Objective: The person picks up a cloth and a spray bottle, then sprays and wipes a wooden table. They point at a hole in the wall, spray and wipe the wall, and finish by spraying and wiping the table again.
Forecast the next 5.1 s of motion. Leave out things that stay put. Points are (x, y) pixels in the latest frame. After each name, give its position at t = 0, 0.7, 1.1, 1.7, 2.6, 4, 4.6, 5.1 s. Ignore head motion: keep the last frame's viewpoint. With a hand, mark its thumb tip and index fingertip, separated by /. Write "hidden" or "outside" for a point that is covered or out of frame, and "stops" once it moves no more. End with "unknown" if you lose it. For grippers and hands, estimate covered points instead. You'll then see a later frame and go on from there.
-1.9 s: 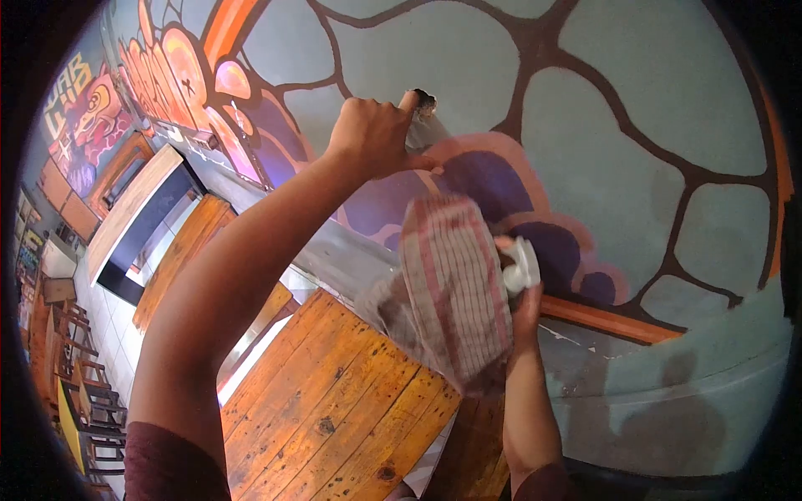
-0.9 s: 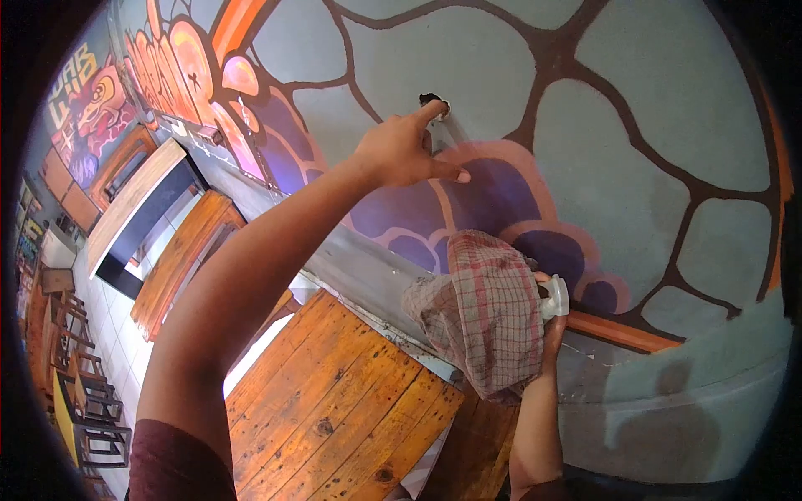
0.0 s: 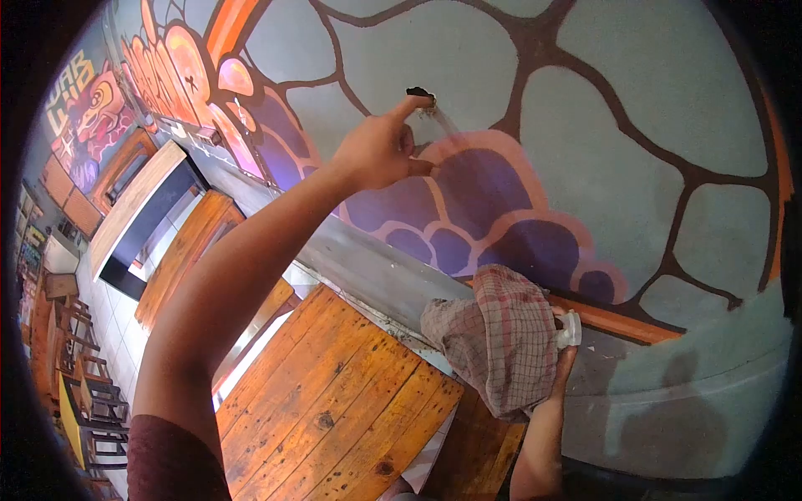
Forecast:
checkered cloth: (496, 341) (492, 364) (486, 366) (485, 373) (485, 382) (478, 391) (476, 362) (486, 369)
yellow spray bottle with white nozzle: (565, 333) (550, 354) (545, 359) (542, 365) (539, 374) (543, 375) (551, 353) (552, 357)
left hand: (430, 170)/(426, 110) (422, 158)/(400, 103) (439, 167)/(414, 98) (407, 190)/(391, 143) (426, 181)/(411, 102) (420, 217)/(410, 160) (437, 162)/(418, 99) (423, 156)/(419, 98)
right hand: (573, 324)/(549, 310) (556, 347)/(537, 337) (544, 352)/(528, 342) unknown

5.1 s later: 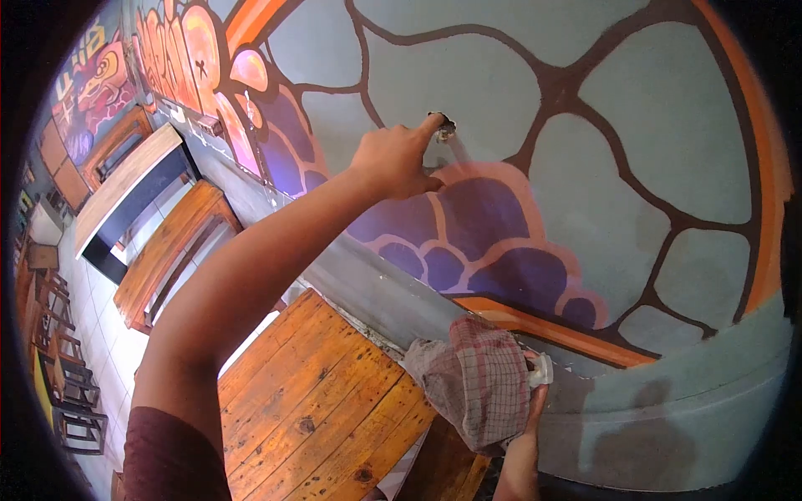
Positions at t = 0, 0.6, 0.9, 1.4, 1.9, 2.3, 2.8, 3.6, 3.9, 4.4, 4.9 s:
checkered cloth: (475, 382) (468, 383) (471, 384) (473, 384) (491, 334) (488, 357) (484, 328) (476, 334) (479, 367) (429, 386) (435, 351)
yellow spray bottle with white nozzle: (536, 373) (529, 378) (533, 382) (534, 379) (563, 338) (556, 355) (556, 332) (545, 339) (544, 364) (491, 365) (512, 327)
left hand: (436, 179)/(439, 123) (420, 176)/(432, 125) (424, 185)/(436, 128) (406, 176)/(429, 122) (415, 170)/(426, 129) (419, 187)/(441, 134) (405, 203)/(433, 141) (416, 176)/(434, 120) (314, 412)/(295, 408) (398, 429)/(384, 372) (421, 230)/(413, 175)
right hand: (547, 363)/(522, 354) (536, 369)/(515, 357) (537, 378)/(519, 366) (542, 372)/(521, 360) (570, 326)/(547, 310) (563, 347)/(542, 332) (564, 324)/(542, 305) (544, 325)/(527, 311) (551, 353)/(531, 343) (491, 360)/(467, 346) (517, 317)/(486, 303)

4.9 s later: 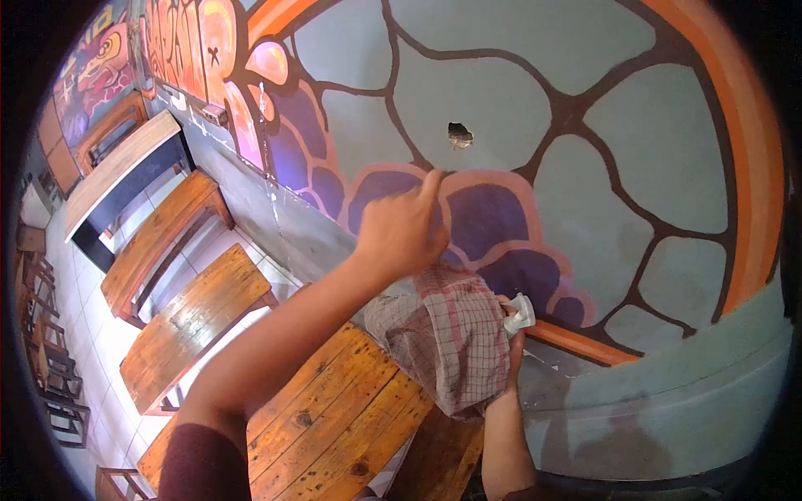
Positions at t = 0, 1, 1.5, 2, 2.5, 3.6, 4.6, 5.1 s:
checkered cloth: (446, 339) (458, 351) (470, 330) (481, 268) (477, 280) (470, 346) (478, 372) (468, 371)
yellow spray bottle with white nozzle: (516, 317) (520, 347) (535, 318) (558, 233) (549, 251) (541, 330) (550, 357) (534, 357)
left hand: (441, 227)/(437, 177) (441, 167)/(446, 131) (440, 180)/(447, 137) (460, 177)/(467, 139) (441, 184)/(456, 141) (424, 175)/(441, 141) (447, 177)/(454, 138) (438, 175)/(459, 127)
right hand: (521, 309)/(494, 296) (525, 340)/(505, 326) (537, 316)/(518, 298) (553, 229)/(535, 211) (543, 251)/(526, 233) (545, 325)/(512, 308) (547, 352)/(526, 341) (536, 349)/(517, 339)

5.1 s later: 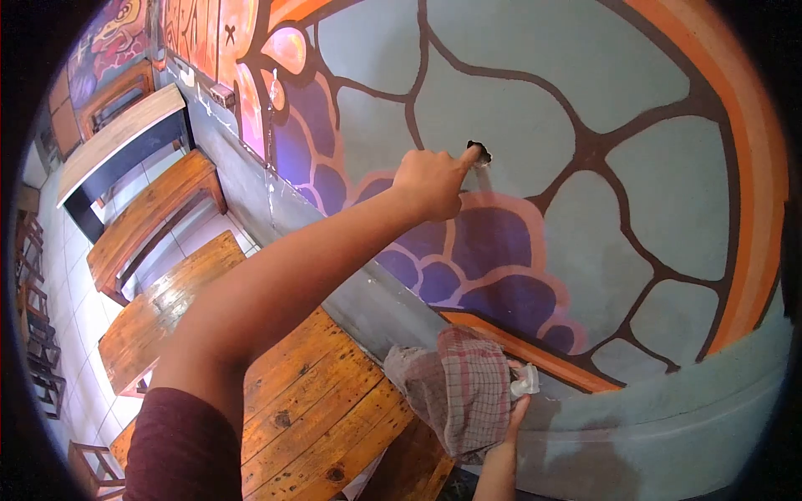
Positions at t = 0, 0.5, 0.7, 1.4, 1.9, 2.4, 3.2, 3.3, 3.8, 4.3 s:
checkered cloth: (456, 391) (447, 399) (458, 408) (334, 452) (218, 424) (279, 412) (202, 424) (203, 418) (364, 398) (177, 456)
yellow spray bottle with white nozzle: (523, 383) (508, 395) (521, 410) (392, 439) (388, 416) (400, 440) (363, 420) (357, 422) (405, 439) (325, 442)
left hand: (450, 193)/(477, 146) (443, 239)/(469, 181) (441, 298)/(453, 281) (339, 489)/(338, 465) (227, 470)/(213, 459) (311, 455)/(305, 423) (209, 441)/(176, 415) (211, 431)/(176, 407) (372, 435)/(359, 400) (204, 475)/(173, 442)
right hand: (525, 375)/(507, 364) (513, 391)/(495, 378) (524, 408)/(510, 394) (379, 447)/(383, 425) (375, 400)/(378, 389) (391, 429)/(397, 416) (352, 408)/(354, 392) (346, 410)/(348, 397) (407, 424)/(412, 407) (318, 424)/(318, 415)

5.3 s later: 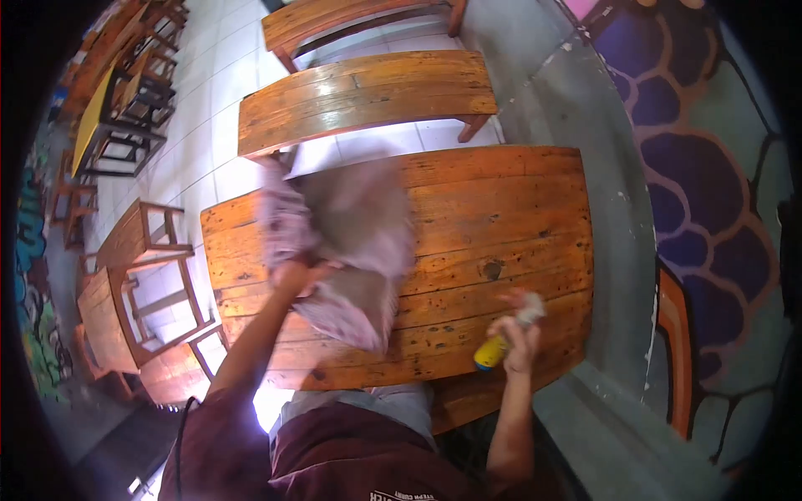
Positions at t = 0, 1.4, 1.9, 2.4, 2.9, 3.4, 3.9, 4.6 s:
checkered cloth: (338, 248) (333, 326) (523, 262) (430, 336) (373, 272) (371, 272) (442, 287) (442, 287)
yellow spray bottle with white nozzle: (503, 339) (491, 381) (480, 415) (526, 413) (494, 374) (462, 383) (618, 366) (656, 364)
left hand: (329, 282)/(308, 264) (309, 353)/(333, 304) (512, 281)/(537, 234) (406, 386)/(439, 348) (351, 319)/(363, 263) (353, 306)/(367, 252) (633, 275)/(664, 235) (766, 213)/(779, 205)
right hand: (505, 319)/(514, 296) (510, 362)/(520, 342) (492, 400)/(499, 381) (542, 400)/(547, 386) (512, 355)/(517, 336) (491, 366)/(502, 349) (641, 353)/(648, 333) (671, 354)/(676, 339)

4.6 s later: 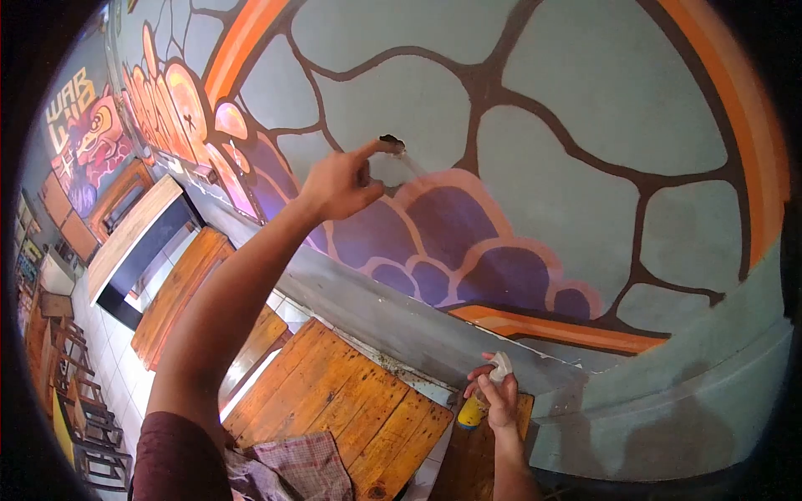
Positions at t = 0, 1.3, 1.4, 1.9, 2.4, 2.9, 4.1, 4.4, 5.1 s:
yellow spray bottle with white nozzle: (479, 398) (467, 437) (467, 437) (467, 435) (473, 442) (473, 450) outside outside outside
left hand: (373, 188)/(386, 147) (370, 188)/(387, 146) (370, 194)/(388, 149) (379, 191)/(390, 147) (375, 194)/(386, 150) (381, 196)/(384, 152) outside/(245, 484) outside/(244, 489) outside/(245, 478)
right hand: (482, 377)/(483, 355) (469, 414)/(470, 396) (469, 416)/(470, 398) (469, 416)/(470, 394) (479, 421)/(480, 397) (475, 430)/(479, 406) (349, 495)/(357, 476) outside/(309, 497) (337, 489)/(343, 482)

